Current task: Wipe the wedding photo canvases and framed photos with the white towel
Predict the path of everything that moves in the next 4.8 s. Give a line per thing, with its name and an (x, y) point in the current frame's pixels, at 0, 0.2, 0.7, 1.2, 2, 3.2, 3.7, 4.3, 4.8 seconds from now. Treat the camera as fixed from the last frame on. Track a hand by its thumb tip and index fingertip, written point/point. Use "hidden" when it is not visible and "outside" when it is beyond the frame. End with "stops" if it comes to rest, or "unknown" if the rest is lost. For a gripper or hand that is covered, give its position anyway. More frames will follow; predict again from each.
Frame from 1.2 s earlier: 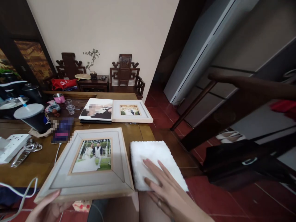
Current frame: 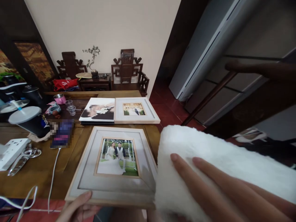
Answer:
white towel: hidden hidden (159, 135) (163, 121) (116, 130) (148, 132) (158, 178) (156, 174) (148, 140)

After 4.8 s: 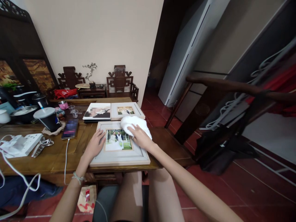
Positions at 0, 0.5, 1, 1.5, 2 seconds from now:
white towel: (136, 128) (142, 157) (136, 134) (136, 139) (136, 151)
right hand: (136, 138)/(126, 130) (151, 178)/(128, 166) (139, 148)/(127, 143) (139, 154)/(125, 148) (138, 166)/(122, 162)

